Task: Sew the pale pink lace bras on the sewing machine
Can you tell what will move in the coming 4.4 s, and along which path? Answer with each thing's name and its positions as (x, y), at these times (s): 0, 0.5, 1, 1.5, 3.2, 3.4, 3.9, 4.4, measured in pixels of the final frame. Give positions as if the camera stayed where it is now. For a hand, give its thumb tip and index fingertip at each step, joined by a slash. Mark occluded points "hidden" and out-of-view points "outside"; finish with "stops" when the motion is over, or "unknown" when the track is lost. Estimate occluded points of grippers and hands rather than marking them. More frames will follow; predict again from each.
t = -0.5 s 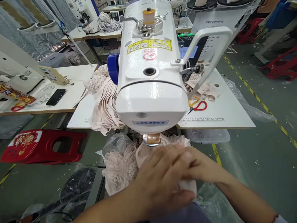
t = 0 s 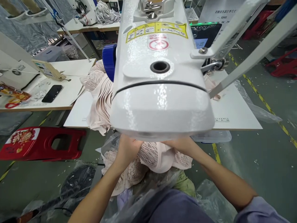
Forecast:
pale pink lace bra: (160, 155) (160, 154) (162, 153) (160, 152) (114, 172) stops
pale pink lace bra: hidden hidden hidden hidden (176, 194) (173, 189) (160, 158) (160, 157)
left hand: (145, 134)/(142, 140) (140, 134)/(138, 138) (156, 170)/(145, 147) (131, 160)/(137, 147) (159, 167)/(148, 175) (173, 170)/(162, 181) (148, 137)/(142, 143) (145, 137)/(142, 140)
right hand: (157, 137)/(167, 145) (157, 138)/(169, 143) (175, 146)/(185, 152) (183, 150)/(186, 157) (182, 204)/(183, 193) (176, 186)/(169, 161) (158, 136)/(166, 144) (162, 147)/(157, 141)

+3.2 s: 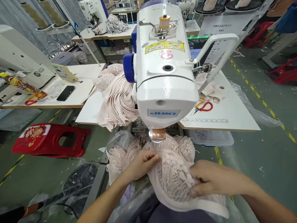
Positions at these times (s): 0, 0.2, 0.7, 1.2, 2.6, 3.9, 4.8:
pale pink lace bra: (176, 180) (174, 175) (163, 149) (163, 149) (167, 159) (161, 147) (170, 148)
left hand: (162, 157)/(152, 165) (175, 159)/(164, 168) (153, 130)/(148, 135) (150, 131)/(147, 133) (167, 154)/(154, 160) unknown
right hand: (182, 186)/(183, 181) (177, 172)/(171, 154) (161, 130)/(168, 138) (165, 140)/(160, 137) unknown

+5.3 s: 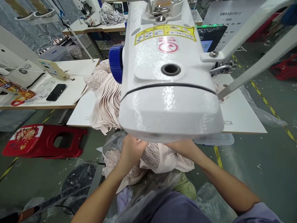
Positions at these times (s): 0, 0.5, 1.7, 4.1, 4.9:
pale pink lace bra: (162, 157) (164, 157) (172, 159) (129, 174) (129, 174)
pale pink lace bra: hidden hidden hidden (173, 178) (159, 159)
right hand: (159, 138)/(170, 147) (160, 138)/(170, 145) (206, 150)/(210, 160) unknown

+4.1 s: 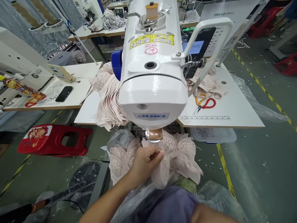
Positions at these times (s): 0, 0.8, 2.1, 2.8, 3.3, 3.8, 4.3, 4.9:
pale pink lace bra: (169, 166) (157, 148) (162, 147) (161, 144) (162, 147) (161, 145) (167, 143) (168, 163)
left hand: (163, 154)/(162, 162) (148, 130)/(145, 129) (201, 207)/(204, 175) (145, 129)/(142, 131) (138, 130)/(131, 134) (141, 128)/(140, 130) (136, 132)/(137, 130) (156, 146)/(152, 152)

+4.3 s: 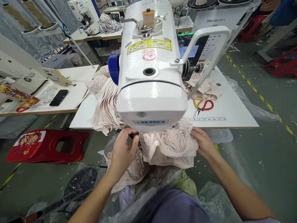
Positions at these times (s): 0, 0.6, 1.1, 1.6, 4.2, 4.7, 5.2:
pale pink lace bra: (167, 146) (169, 168) (158, 149) (159, 149) (122, 165) stops
pale pink lace bra: hidden hidden hidden hidden (184, 190) (170, 173) (169, 172)
left hand: (135, 135)/(136, 133) (156, 149)/(152, 156) (145, 132)/(143, 136) unknown
right hand: (187, 130)/(185, 129) (164, 149)/(164, 154) (156, 133)/(167, 139) (158, 133)/(167, 139) (203, 220)/(218, 217) (189, 208)/(179, 221) outside

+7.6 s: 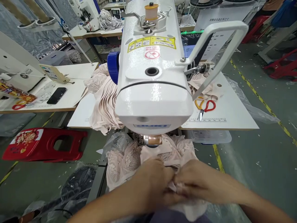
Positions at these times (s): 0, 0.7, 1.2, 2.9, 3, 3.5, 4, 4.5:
pale pink lace bra: (174, 177) (159, 151) stops
left hand: (186, 196)/(174, 184) (140, 132)/(133, 137) unknown
right hand: (177, 193)/(184, 201) (157, 134)/(163, 138) (162, 134)/(159, 128) (155, 135)/(165, 140) (155, 134)/(165, 139) (157, 135)/(165, 140) (168, 140)/(177, 146) (185, 144)/(193, 154)

